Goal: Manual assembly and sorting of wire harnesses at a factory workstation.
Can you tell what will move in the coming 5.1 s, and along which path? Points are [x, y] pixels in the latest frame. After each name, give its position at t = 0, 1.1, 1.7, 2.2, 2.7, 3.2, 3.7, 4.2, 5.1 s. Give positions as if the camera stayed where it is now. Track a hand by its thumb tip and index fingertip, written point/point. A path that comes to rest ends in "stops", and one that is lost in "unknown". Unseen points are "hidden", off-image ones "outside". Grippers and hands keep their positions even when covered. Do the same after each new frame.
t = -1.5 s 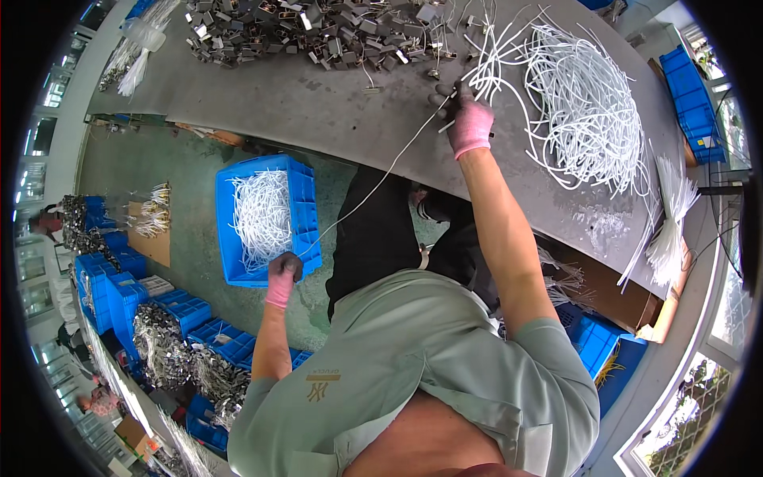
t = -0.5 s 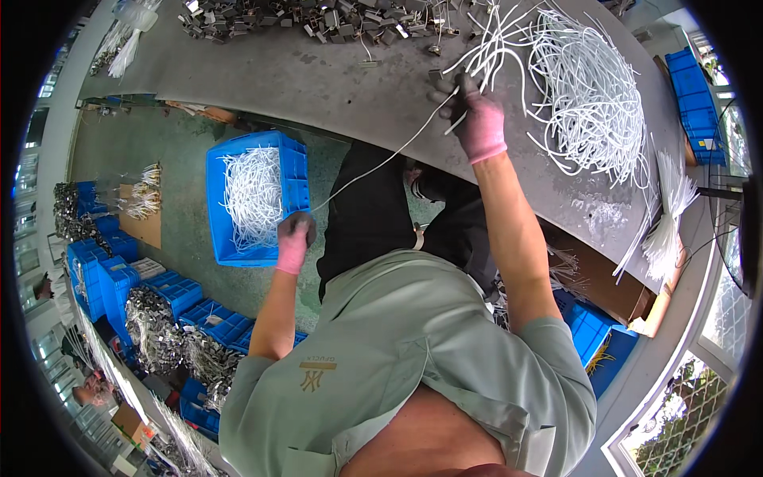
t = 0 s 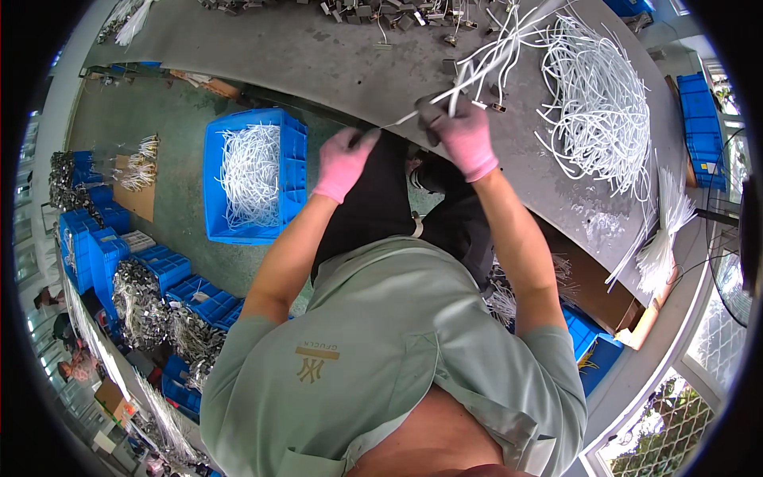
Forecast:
gray capacitor with wire leads: [358, 140] [445, 87] stops
gray capacitor with wire leads: [384, 48] [368, 44] [287, 209] [284, 249] [299, 214] [360, 176] [401, 105] [433, 99] [433, 99]
bunch of white sleeves: [475, 74] [540, 94] [474, 68] [485, 43] [483, 56] [467, 66] [462, 45] hidden hidden
bunch of white sleeves: hidden hidden hidden hidden hidden hidden hidden [547, 145] [548, 162]
left hand: [374, 131]/[360, 143] [380, 48]/[371, 42] [276, 190]/[282, 213] [278, 230]/[281, 250] [299, 211]/[304, 214] [358, 174]/[365, 168] [401, 79]/[395, 67] [303, 146]/[306, 141] [348, 153]/[351, 145]
right hand: [421, 105]/[424, 112] [512, 114]/[502, 121] [454, 102]/[446, 99] [460, 43]/[452, 39] [455, 76]/[454, 58] [426, 88]/[422, 92] [433, 72]/[436, 73] [551, 155]/[559, 143] [552, 173]/[555, 170]

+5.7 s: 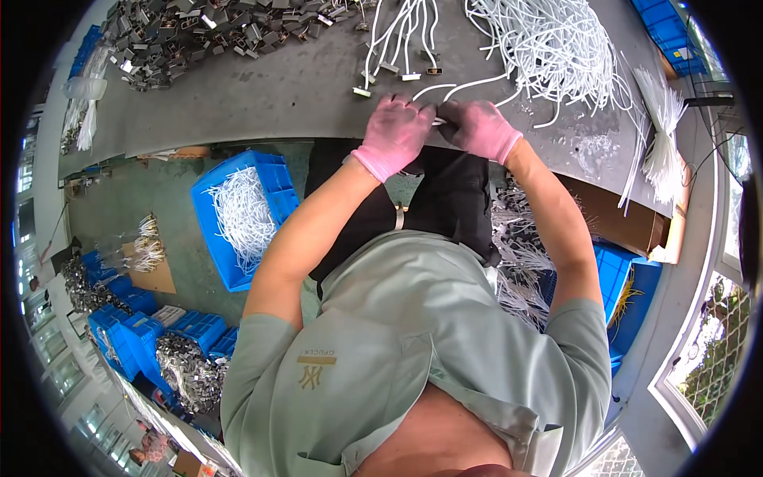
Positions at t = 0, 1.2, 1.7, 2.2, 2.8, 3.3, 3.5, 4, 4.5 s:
gray capacitor with wire leads: hidden hidden hidden hidden hidden hidden [312, 45] [324, 83] [289, 165]
bunch of white sleeves: [459, 91] [418, 65] [412, 75] [407, 97] [560, 80] [529, 144] [533, 123] [554, 122] [436, 37]
left hand: [423, 128]/[430, 109] [386, 94]/[394, 96] [365, 96]/[372, 104] [401, 133]/[410, 149] [359, 106]/[352, 86] [333, 12]/[312, 9] [330, 43]/[318, 37] [322, 71]/[300, 59] [283, 143]/[288, 133]
right hand: [446, 129]/[443, 115] [490, 139]/[483, 118] [455, 120]/[449, 123] [410, 120]/[405, 127] [511, 77]/[508, 67] [504, 103]/[503, 100] [513, 99]/[512, 100] [521, 94]/[517, 93] [399, 68]/[395, 73]

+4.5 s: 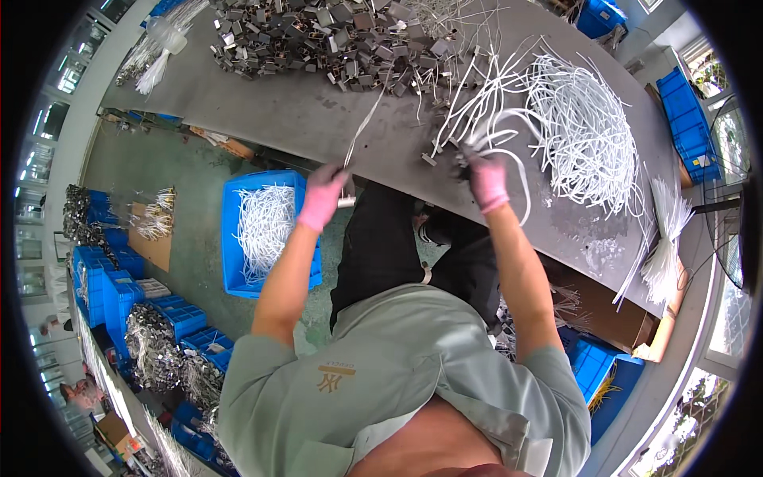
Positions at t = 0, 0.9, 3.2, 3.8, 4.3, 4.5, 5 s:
gray capacitor with wire leads: [346, 197] [297, 303] [354, 233] [349, 234] [351, 220] [357, 204] [378, 189]
bunch of white sleeves: [501, 129] [490, 94] [456, 102] [451, 111] [465, 108] [479, 108] [490, 105]
left hand: [348, 176]/[354, 169] [299, 289]/[305, 291] [362, 233]/[360, 224] [351, 230]/[351, 223] [353, 220]/[354, 213] [358, 204]/[360, 194] [383, 186]/[387, 180]
right hand: [465, 146]/[460, 149] [467, 93]/[459, 92] [431, 127]/[439, 130] [419, 138]/[422, 144] [440, 117]/[434, 126] [459, 112]/[450, 119] [466, 115]/[459, 121]

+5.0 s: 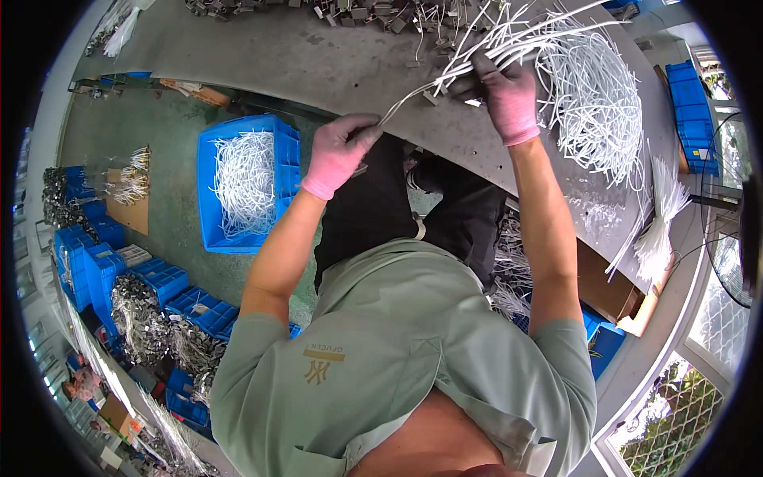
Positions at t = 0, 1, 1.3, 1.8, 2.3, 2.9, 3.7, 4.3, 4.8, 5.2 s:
gray capacitor with wire leads: [367, 134] [388, 114] [402, 116] [424, 118] [429, 99] stops
gray capacitor with wire leads: hidden hidden hidden [422, 63] [415, 47] [328, 190] [277, 247] [311, 204] [324, 199] [340, 181]
bunch of white sleeves: [507, 50] [541, 58] [521, 77] [543, 55] [578, 57] [448, 66] [483, 36] [476, 77] [493, 94] [470, 87]
left hand: [375, 130]/[379, 124] [383, 84]/[380, 93] [393, 79]/[397, 85] [429, 101]/[439, 93] [439, 49]/[415, 25] [332, 181]/[329, 189] [282, 231]/[281, 240] [314, 189]/[313, 200] [334, 193]/[326, 195] [348, 172]/[341, 175]
right hand: [478, 57]/[468, 63] [525, 54]/[505, 52] [474, 83]/[460, 84] [510, 66]/[497, 81] [577, 71]/[569, 65] [390, 75]/[384, 71] [451, 36]/[438, 38] [446, 114]/[441, 116] [450, 119]/[454, 117] [430, 118]/[425, 123]

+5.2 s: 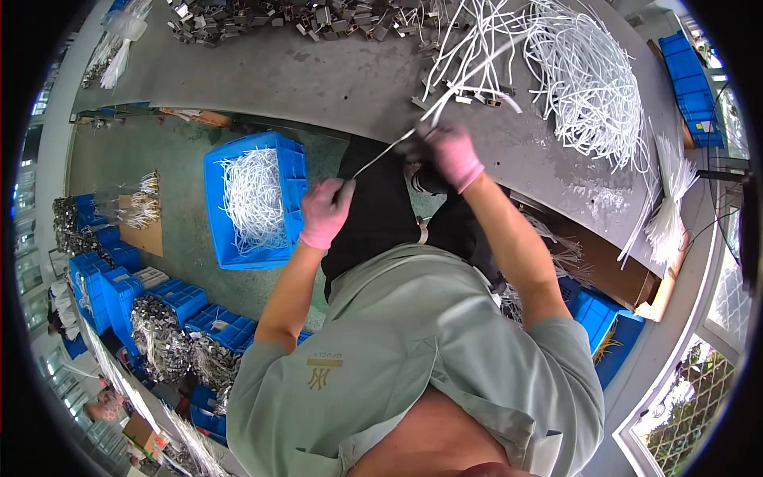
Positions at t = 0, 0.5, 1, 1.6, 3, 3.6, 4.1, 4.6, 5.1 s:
gray capacitor with wire leads: [340, 193] [382, 152] [431, 85] hidden hidden hidden hidden hidden hidden
gray capacitor with wire leads: hidden hidden hidden [427, 50] [292, 254] [351, 157] [463, 115] [472, 121] [472, 121]
bunch of white sleeves: [459, 87] [478, 69] [531, 41] [580, 86] [447, 43] [426, 62] [471, 54] [477, 69] [477, 69]
left hand: [348, 183]/[340, 187] [378, 108]/[390, 114] [456, 78]/[440, 59] [442, 49]/[415, 40] [296, 240]/[303, 245] [348, 117]/[370, 128] [461, 103]/[446, 71] [444, 93]/[439, 74] [427, 54]/[417, 41]
right hand: [422, 123]/[418, 128] [447, 81]/[437, 100] [519, 49]/[512, 50] [592, 92]/[572, 87] [424, 66]/[413, 65] [364, 130]/[365, 143] [533, 96]/[529, 97] [551, 124]/[553, 138] [549, 143]/[548, 153]

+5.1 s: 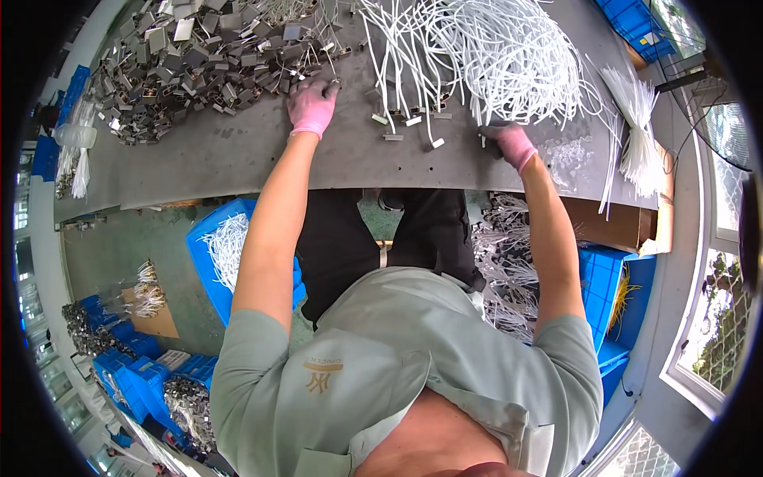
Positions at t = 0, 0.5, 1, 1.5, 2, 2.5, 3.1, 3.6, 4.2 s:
gray capacitor with wire leads: hidden [329, 79] [293, 194] [288, 319] [288, 303] [303, 215] [396, 136] [396, 136] hidden
gray capacitor with wire leads: hidden hidden hidden hidden hidden hidden [335, 67] [289, 263] [274, 308]
bunch of white sleeves: [485, 110] [465, 136] [364, 113] [347, 66] [326, 90] [309, 146] [442, 63] [371, 83] [393, 49]
left hand: [336, 86]/[325, 78] [341, 74]/[329, 72] [288, 183]/[288, 181] [285, 310]/[291, 319] [284, 297]/[287, 306] [279, 188]/[295, 197] [356, 79]/[345, 66] [287, 253]/[292, 260] [272, 295]/[277, 310]
right hand: [482, 126]/[485, 135] [451, 184]/[444, 180] [361, 154]/[356, 160] [333, 82]/[329, 82] [320, 126]/[320, 128] [305, 174]/[305, 175] [451, 81]/[436, 74] [335, 125]/[333, 120] [362, 54]/[357, 55]

